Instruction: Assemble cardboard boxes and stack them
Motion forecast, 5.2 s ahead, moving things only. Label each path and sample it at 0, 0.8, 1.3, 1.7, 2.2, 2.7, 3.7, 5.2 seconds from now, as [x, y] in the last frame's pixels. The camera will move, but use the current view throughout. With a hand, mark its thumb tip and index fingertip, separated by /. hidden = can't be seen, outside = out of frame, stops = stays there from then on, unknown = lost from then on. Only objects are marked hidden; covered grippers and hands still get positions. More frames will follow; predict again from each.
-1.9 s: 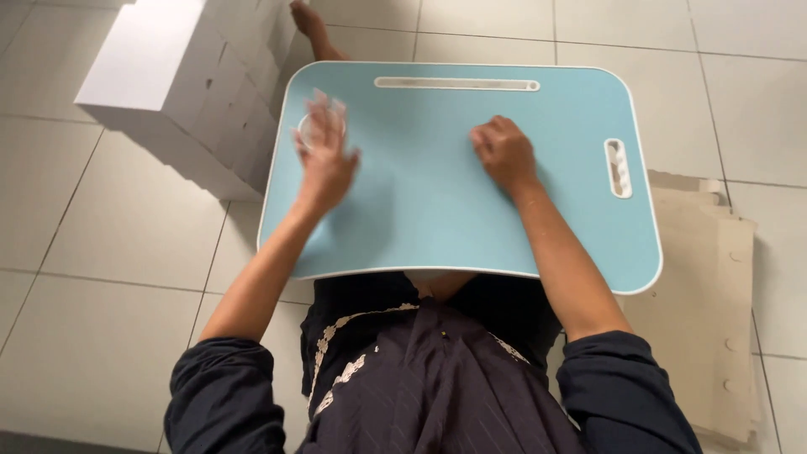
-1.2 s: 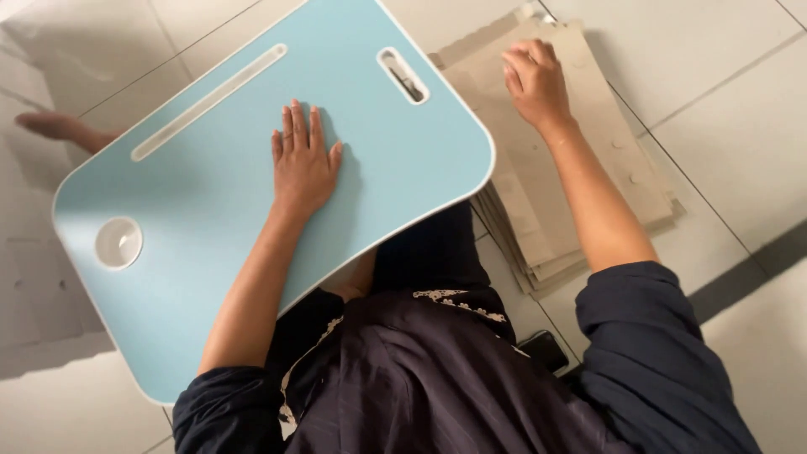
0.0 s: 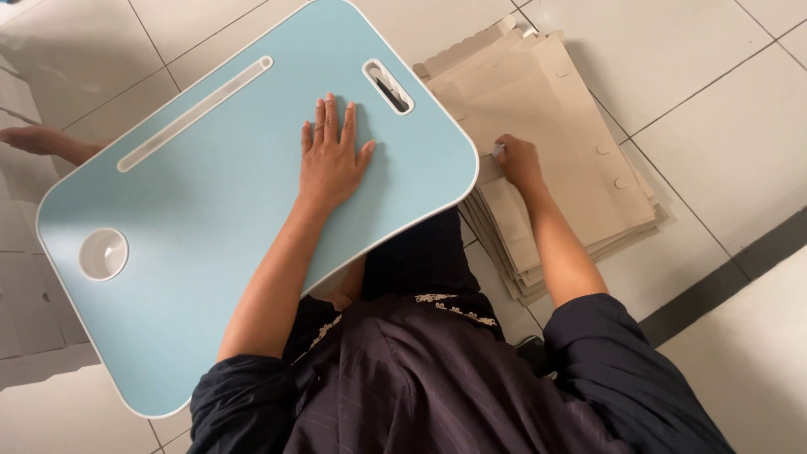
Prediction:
brown and white cardboard box blank: [536, 151] [455, 122] [243, 175] [206, 167] [215, 166] [212, 169] [213, 193] [217, 194]
left hand: [373, 143]/[351, 106] [332, 136]/[341, 112] [200, 174]/[200, 160] [199, 178]/[160, 148] [219, 182]/[192, 159] [219, 183]/[193, 161] [310, 300]/[283, 255] [315, 313]/[266, 267]
right hand: [501, 150]/[496, 141] outside [212, 184]/[203, 173] [249, 166]/[237, 141] [251, 152]/[251, 119] [236, 175]/[234, 141] [339, 280]/[308, 229] [345, 266]/[337, 206]

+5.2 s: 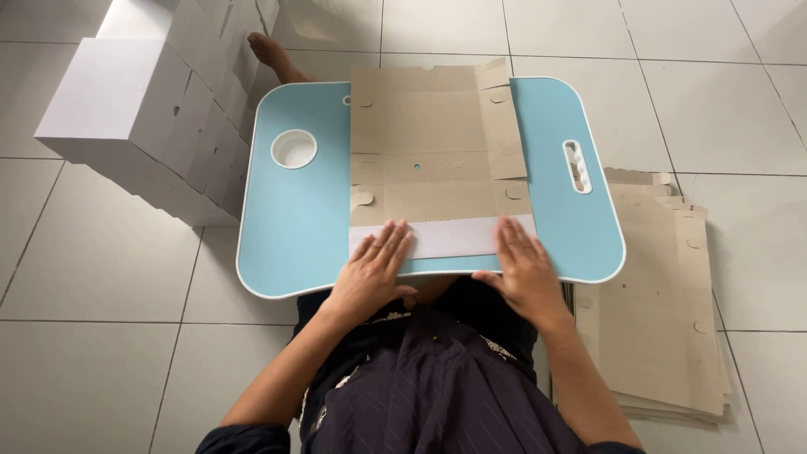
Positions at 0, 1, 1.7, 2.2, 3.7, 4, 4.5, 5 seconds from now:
brown and white cardboard box blank: [436, 164] [436, 161] [436, 181] [438, 152] [440, 161] [438, 160] [439, 156] [438, 165]
left hand: [420, 297]/[411, 237] [414, 291]/[423, 230] [360, 269]/[368, 255] [364, 172]/[344, 134] [463, 196]/[467, 164] unknown
right hand: [472, 276]/[495, 228] [439, 285]/[457, 223] [528, 264]/[527, 247] [506, 130]/[518, 114] [466, 118]/[478, 92] [466, 117]/[477, 93] [473, 108]/[483, 86] [467, 122]/[481, 126]

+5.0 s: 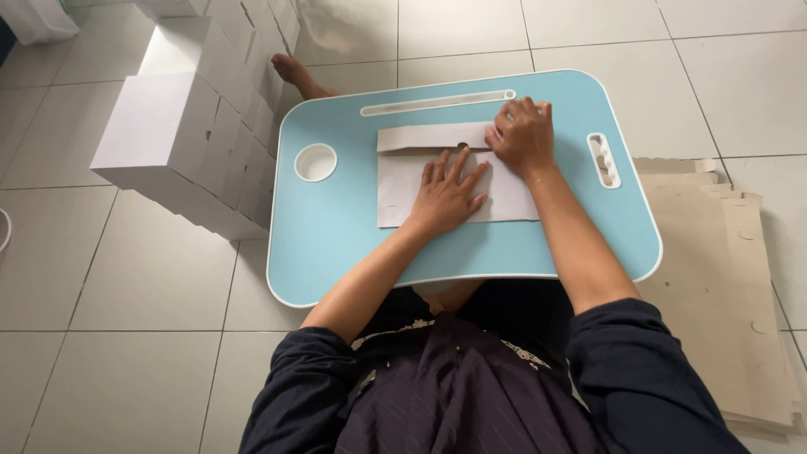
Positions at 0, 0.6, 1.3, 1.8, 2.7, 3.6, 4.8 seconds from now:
brown and white cardboard box blank: [459, 172] [466, 172] [465, 174] [445, 170] [450, 162] [441, 148] [433, 149]
left hand: [483, 198]/[486, 166] [441, 165]/[431, 136] [438, 166]/[442, 143] [443, 159]/[445, 130] [404, 144]/[393, 120] [419, 133]/[410, 110] [434, 145]/[432, 118]
right hand: [487, 126]/[503, 129] [493, 138]/[480, 130] [461, 144]/[452, 135] [473, 140]/[476, 119] [445, 136]/[448, 116] [445, 119]/[445, 104] [482, 118]/[486, 100]

